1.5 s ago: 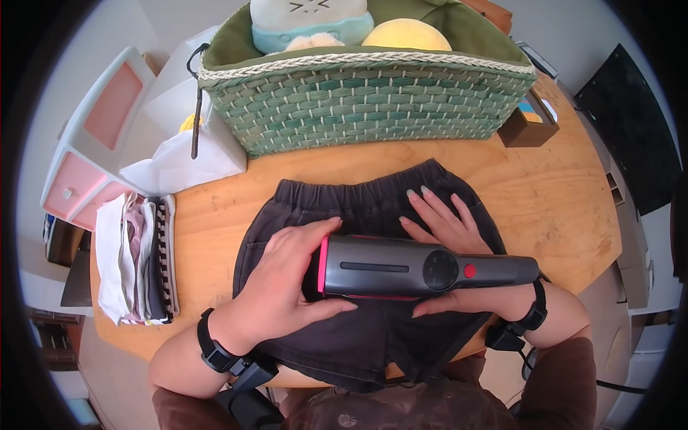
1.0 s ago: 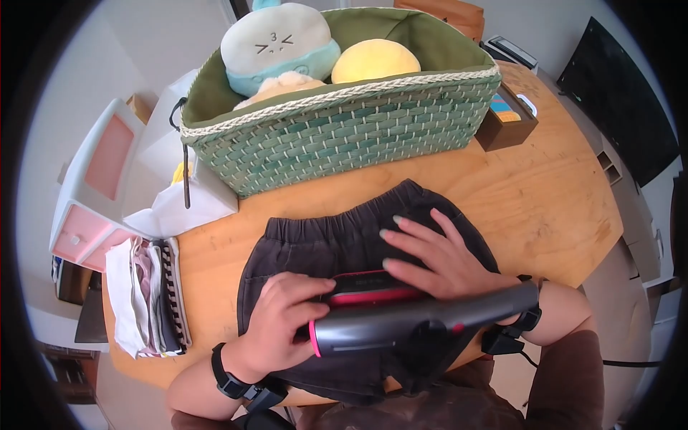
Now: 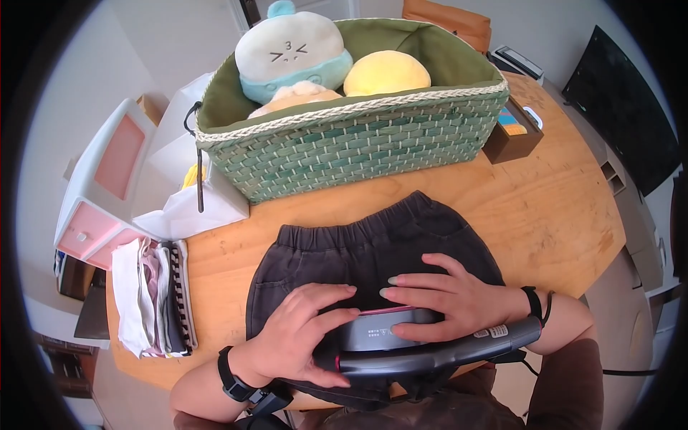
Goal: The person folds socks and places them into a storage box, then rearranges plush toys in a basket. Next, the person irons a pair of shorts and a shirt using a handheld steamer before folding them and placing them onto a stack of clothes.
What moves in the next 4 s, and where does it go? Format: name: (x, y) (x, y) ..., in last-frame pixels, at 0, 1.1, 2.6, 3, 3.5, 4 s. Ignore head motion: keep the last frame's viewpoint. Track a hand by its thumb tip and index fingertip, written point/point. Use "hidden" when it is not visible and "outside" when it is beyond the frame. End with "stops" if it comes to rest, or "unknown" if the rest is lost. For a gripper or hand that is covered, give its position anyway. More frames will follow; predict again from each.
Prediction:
gray and pink handheld steamer: (419, 346) (416, 343) (424, 313) (420, 292) (419, 328) (417, 289)
left hand: (356, 382)/(355, 313) (353, 351)/(350, 296) (352, 354)/(361, 302) (352, 335)/(343, 279) (352, 360)/(356, 306) (351, 328)/(342, 273)
right hand: (418, 328)/(395, 330) (414, 327)/(391, 323) (413, 345)/(395, 272) (409, 328)/(402, 254) (415, 352)/(391, 276) (405, 329)/(394, 252)

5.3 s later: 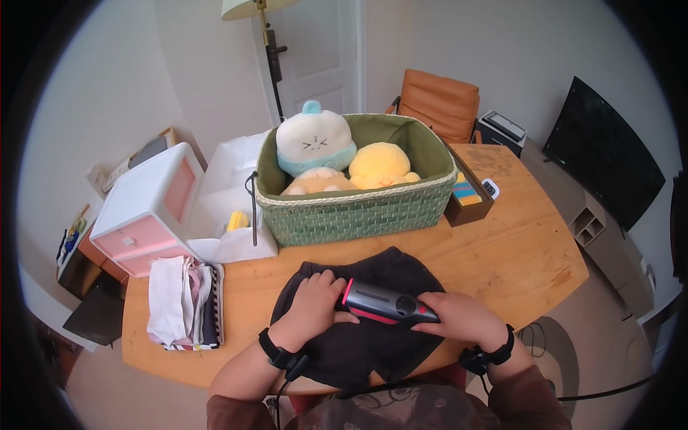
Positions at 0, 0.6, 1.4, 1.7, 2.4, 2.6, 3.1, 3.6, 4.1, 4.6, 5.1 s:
gray and pink handheld steamer: (394, 305) (398, 323) (433, 309) (416, 277) (434, 300) (429, 296) (388, 301) (433, 283) (415, 291) (399, 298) (398, 296)
left hand: (355, 320)/(343, 288) (347, 303)/(339, 293) (345, 301)/(337, 292) (346, 304)/(338, 283) (346, 305)/(340, 274) stops
right hand: (415, 331)/(421, 302) (414, 341)/(404, 353) (443, 335)/(433, 334) (423, 296)/(413, 300) (442, 319)/(428, 323) (436, 316)/(422, 321) (399, 320)/(386, 327) (437, 301)/(424, 305) (424, 311)/(411, 314) (407, 316)/(394, 322) (411, 315)/(392, 319)

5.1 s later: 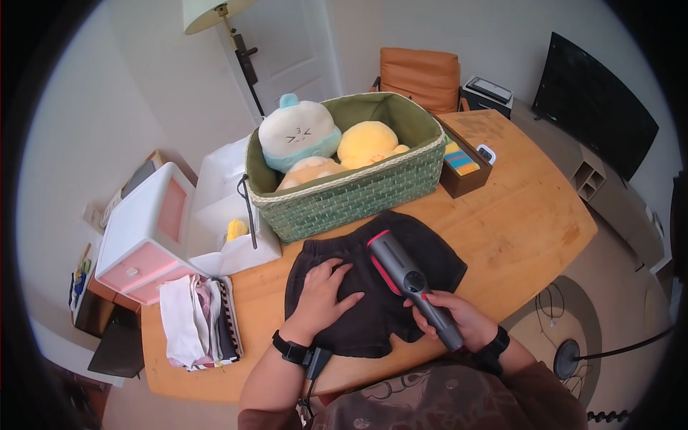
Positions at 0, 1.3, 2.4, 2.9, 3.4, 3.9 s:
gray and pink handheld steamer: (410, 278) (427, 267) (426, 268) (422, 271) (437, 259) (424, 269)
right hand: (425, 295)/(407, 303) (446, 294)/(419, 291) (444, 294)/(420, 289) (439, 301)/(415, 299) (449, 289)/(425, 281) (440, 298)/(417, 294)

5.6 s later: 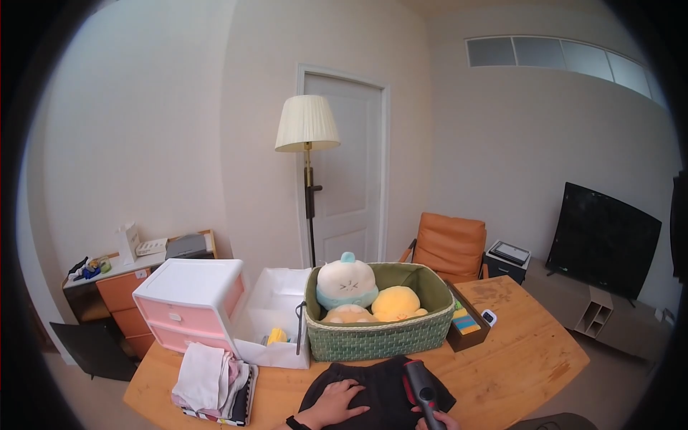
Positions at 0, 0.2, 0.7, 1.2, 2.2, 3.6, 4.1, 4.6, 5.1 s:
gray and pink handheld steamer: (425, 392) (409, 401) (425, 392) (421, 395) (407, 402) (431, 389) (431, 389) (426, 391) (423, 393)
right hand: (434, 410)/(414, 410) (425, 419)/(405, 421) (434, 409)/(414, 410) (433, 409)/(411, 409) (425, 420)/(403, 421) (440, 406)/(420, 403) (439, 407)/(418, 403) (436, 408)/(415, 405) (433, 410)/(413, 409)

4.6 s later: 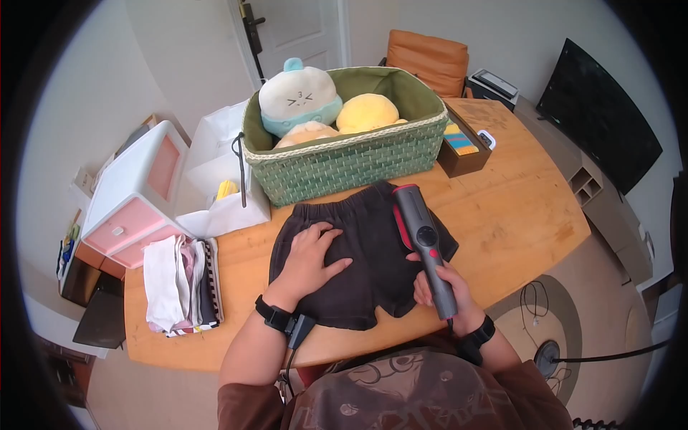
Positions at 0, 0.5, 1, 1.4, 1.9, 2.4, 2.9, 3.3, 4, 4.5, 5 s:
gray and pink handheld steamer: (423, 236) (420, 241) (425, 237) (426, 237) (425, 237) (426, 238) (420, 243) (397, 251) (418, 248) (403, 254) (422, 248)
left hand: (346, 262)/(338, 232) (341, 242)/(334, 231) (330, 233)/(317, 243) (328, 234)/(309, 249) (336, 239)/(317, 250) stops
right hand: (438, 264)/(410, 256) (435, 267)/(408, 264) (436, 262)/(409, 259) (437, 263)/(412, 260) (438, 263)/(411, 260) (436, 263)/(412, 261) (428, 271)/(405, 265) (411, 279)/(386, 278) (422, 275)/(399, 265) (413, 292)/(391, 276) (422, 284)/(404, 267)

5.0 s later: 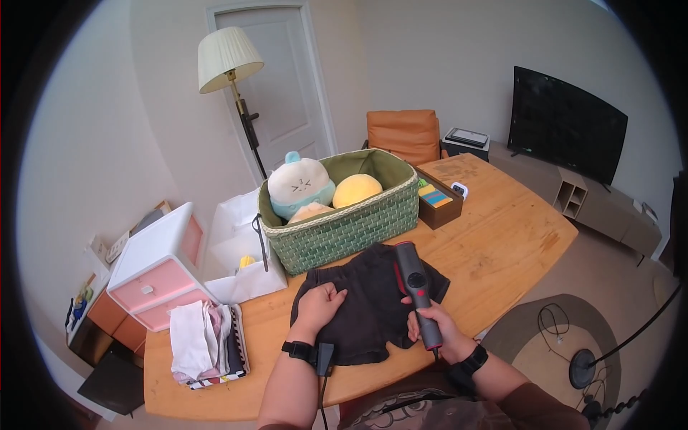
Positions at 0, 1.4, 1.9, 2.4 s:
gray and pink handheld steamer: (414, 282) (395, 297) (422, 280) (401, 291)
right hand: (420, 309)/(403, 302) (408, 327)/(391, 320) (425, 307)/(410, 297) (412, 322)/(396, 314)

